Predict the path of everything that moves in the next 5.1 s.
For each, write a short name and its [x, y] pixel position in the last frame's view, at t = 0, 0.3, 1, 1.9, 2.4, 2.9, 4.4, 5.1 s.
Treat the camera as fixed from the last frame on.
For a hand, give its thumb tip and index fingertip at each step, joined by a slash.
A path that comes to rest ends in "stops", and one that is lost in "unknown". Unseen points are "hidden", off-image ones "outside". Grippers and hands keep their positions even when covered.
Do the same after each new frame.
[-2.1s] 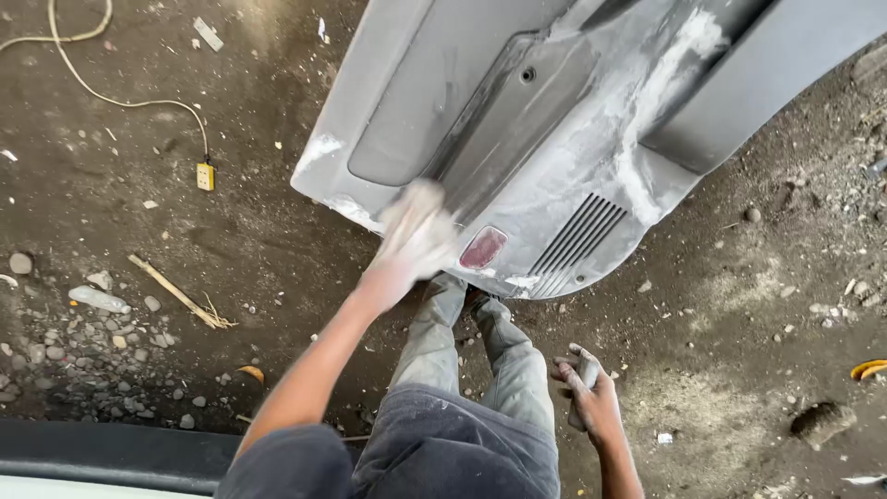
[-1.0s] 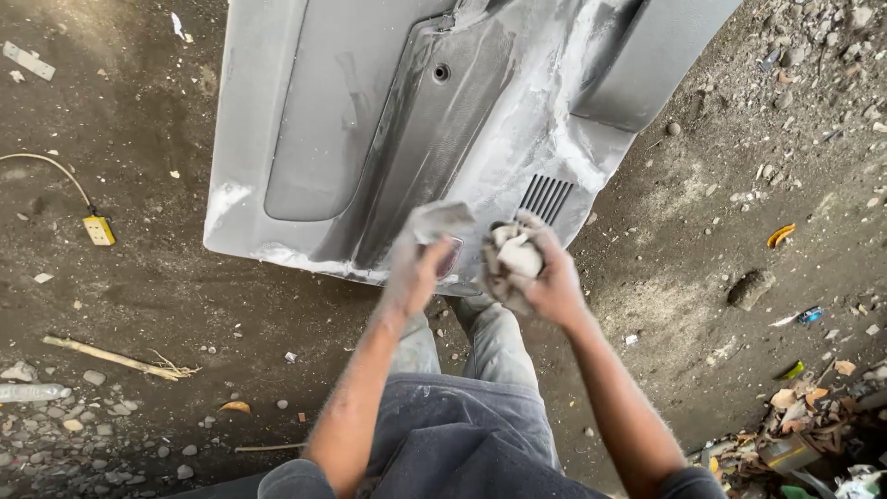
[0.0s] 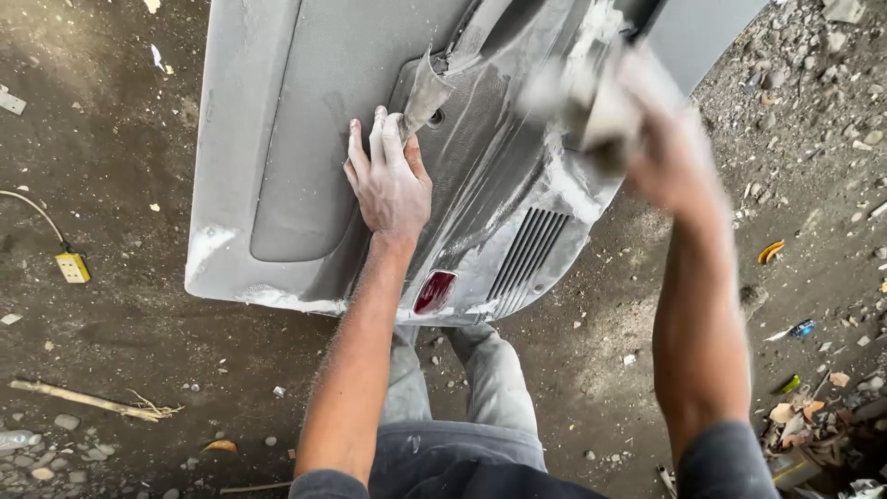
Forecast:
off-white cloth rag: [589, 104] [544, 59] hidden [624, 20] [421, 346] [586, 196] [486, 342] [403, 379]
grey sandpaper sheet: [424, 91] [424, 94] [415, 98] [423, 94] [425, 99] [402, 108] [383, 125] [378, 129]
left hand: [413, 140]/[390, 116] [412, 137]/[392, 114] [405, 140]/[384, 118] [406, 139]/[387, 117] [412, 137]/[393, 115] [402, 137]/[380, 117] [394, 137]/[371, 117] [407, 145]/[391, 139]
right hand: [589, 117]/[581, 105] [508, 93]/[528, 52] unknown

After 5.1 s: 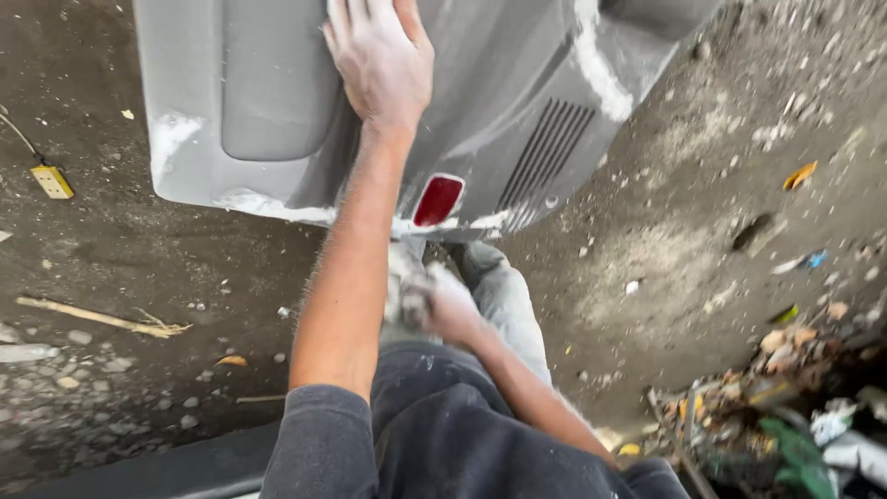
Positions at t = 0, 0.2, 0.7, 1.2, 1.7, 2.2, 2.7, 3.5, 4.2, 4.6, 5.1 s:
off-white cloth rag: [407, 288] [474, 220] [479, 300] [579, 272] [433, 288] [113, 100] [452, 259] [376, 251] [407, 227] [164, 152] [280, 331]
grey sandpaper sheet: outside outside outside [544, 216] [350, 106] [338, 83] [338, 83] [333, 64] [340, 82] [334, 86] [349, 100]
left hand: outside outside [376, 10]/outside [536, 267]/[551, 225] [460, 291]/[473, 279] [100, 126]/[142, 116] [460, 259]/[467, 252] [395, 257]/[386, 249] [402, 202]/[382, 197] [220, 134]/[186, 130] [277, 313]/[270, 306]
right hand: [424, 296]/[413, 273] [496, 243]/[488, 225] [504, 306]/[488, 273] [586, 285]/[564, 250] [325, 107]/[306, 67] [321, 74]/[317, 62] [320, 72]/[315, 57] [326, 61]/[321, 51] [328, 71]/[321, 59] [314, 73]/[314, 59] [320, 73]/[311, 58]

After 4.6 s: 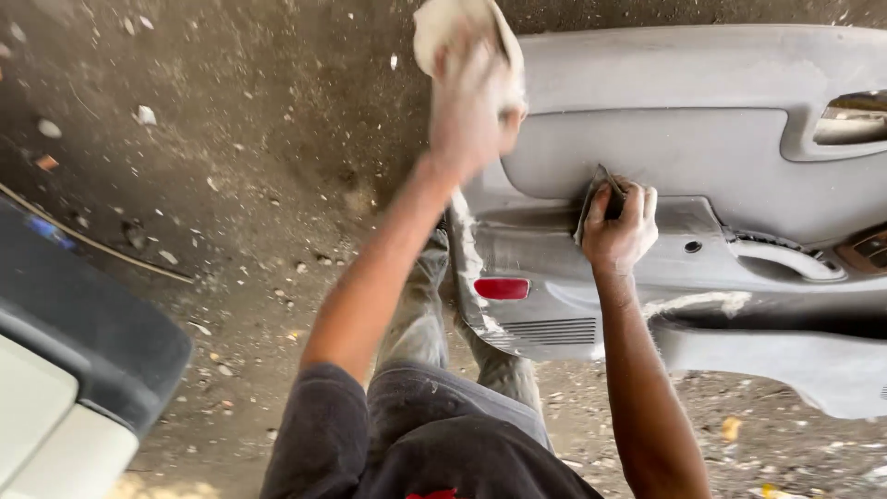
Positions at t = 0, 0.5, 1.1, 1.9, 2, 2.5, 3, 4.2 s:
off-white cloth rag: [468, 39] [306, 214] [728, 25] [523, 11] [623, 17] outside hidden [477, 206]
grey sandpaper sheet: [601, 201] [606, 222] [616, 190] [628, 172] [640, 167] [646, 179] [651, 188] [577, 286]
left hand: [509, 97]/[505, 64] [325, 201]/[326, 188] [744, 63]/[798, 5] [557, 39]/[582, 24] [613, 57]/[635, 27] [537, 54]/[567, 31] unknown
right hand: [607, 184]/[617, 182] [617, 195]/[628, 188] [625, 168]/[637, 161] [637, 156]/[647, 151] [640, 153]/[650, 146] [647, 168]/[659, 164] [656, 183]/[672, 184] [602, 283]/[600, 279]

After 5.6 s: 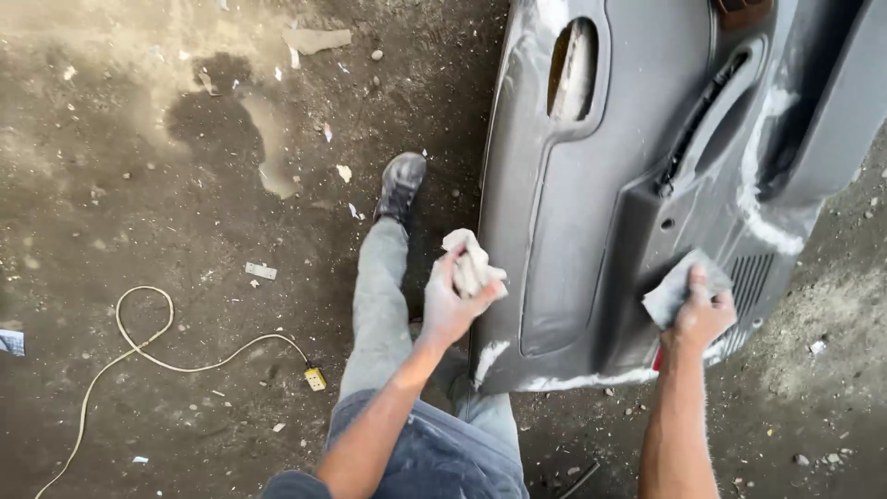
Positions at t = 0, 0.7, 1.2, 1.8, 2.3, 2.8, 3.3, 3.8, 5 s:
off-white cloth rag: [471, 266] outside outside [490, 160] [547, 25] [543, 252] [522, 201] outside [753, 185]
grey sandpaper sheet: [685, 287] [716, 204] [723, 205] [725, 207] [722, 211] [720, 213] [716, 213] [699, 239] [722, 234]
left hand: [492, 283]/[461, 245] outside [569, 2]/outside [485, 198]/[511, 171] [549, 89]/[568, 50] [531, 274]/[535, 267] [508, 229]/[509, 225] outside [729, 214]/[727, 209]
right hand: [694, 264]/[695, 266] [729, 179]/[732, 181] [736, 182]/[731, 187] [738, 189]/[736, 196] [739, 194]/[743, 203] [738, 194]/[743, 207] [723, 208]/[725, 216] [730, 232]/[719, 252] [743, 248]/[721, 253]

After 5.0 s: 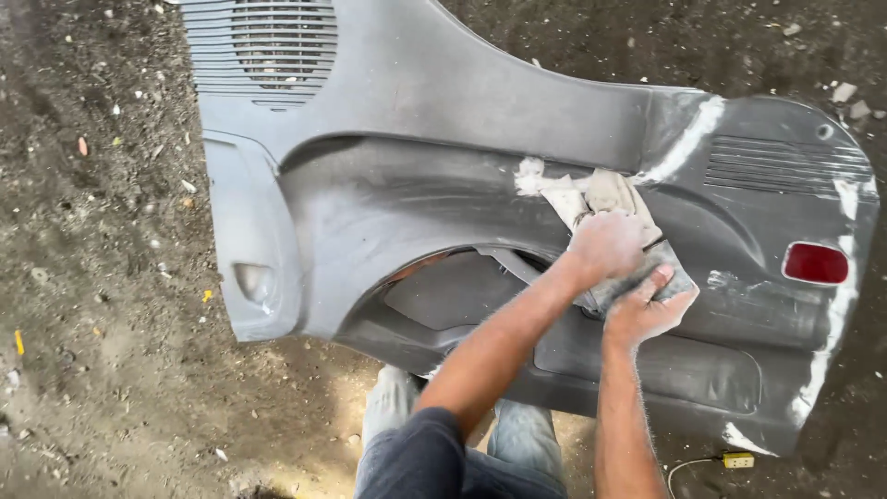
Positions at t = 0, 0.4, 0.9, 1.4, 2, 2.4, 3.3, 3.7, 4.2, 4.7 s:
off-white cloth rag: [599, 202] [348, 199] [270, 235] [485, 257] [482, 246] [487, 249] [470, 244] [468, 249] [473, 250] [464, 242]
grey sandpaper sheet: [643, 277] [635, 282] [536, 419] [458, 389] [444, 388] [411, 382] [392, 373] [406, 361] [378, 355] [456, 364]
left hand: [624, 245]/[619, 238] [345, 237]/[349, 209] [264, 260]/[267, 228] [473, 270]/[502, 257] [476, 246]/[497, 242] [474, 249]/[503, 247] [468, 246]/[498, 246] [467, 250]/[493, 251] [470, 249]/[493, 251] [474, 252]/[485, 253]
right hand: [666, 265]/[668, 274] [651, 261]/[671, 272] [546, 418]/[555, 424] [450, 377]/[456, 389] [439, 367]/[439, 382] [431, 365]/[436, 379] [393, 376]/[413, 365] [390, 364]/[414, 360] [377, 359]/[405, 351] [403, 364]/[425, 361]

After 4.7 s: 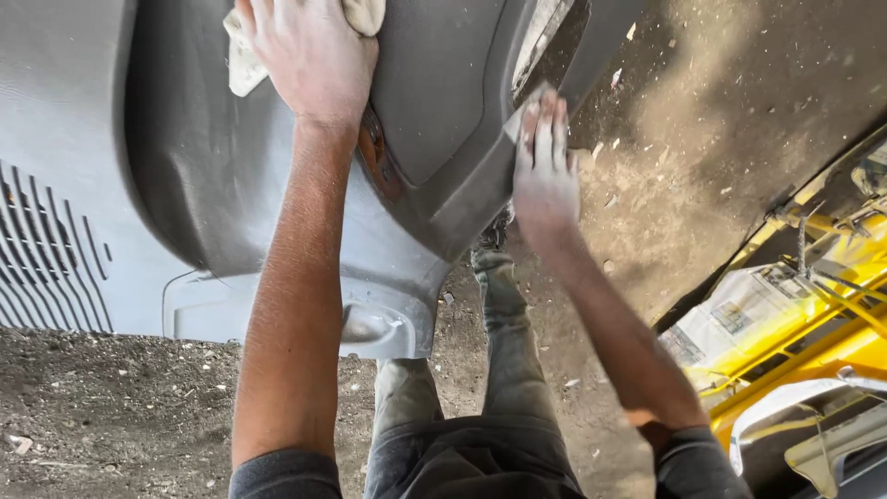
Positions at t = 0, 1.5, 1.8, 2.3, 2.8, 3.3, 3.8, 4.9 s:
off-white cloth rag: [312, 25] outside outside outside outside outside outside outside
grey sandpaper sheet: [532, 114] [576, 57] [555, 97] [547, 121] [602, 44] [643, 71] [707, 17] [610, 64]
left hand: [338, 13]/outside [331, 12]/outside [327, 13]/outside [326, 8]/outside [324, 24]/outside [341, 14]/outside [348, 13]/outside outside
right hand: [507, 189]/[512, 158] [570, 126]/[580, 75] [556, 125]/[564, 82] [580, 81]/[596, 36] [582, 131]/[579, 91] [648, 109]/[648, 75] [682, 28]/[663, 16] [582, 58]/[595, 55]

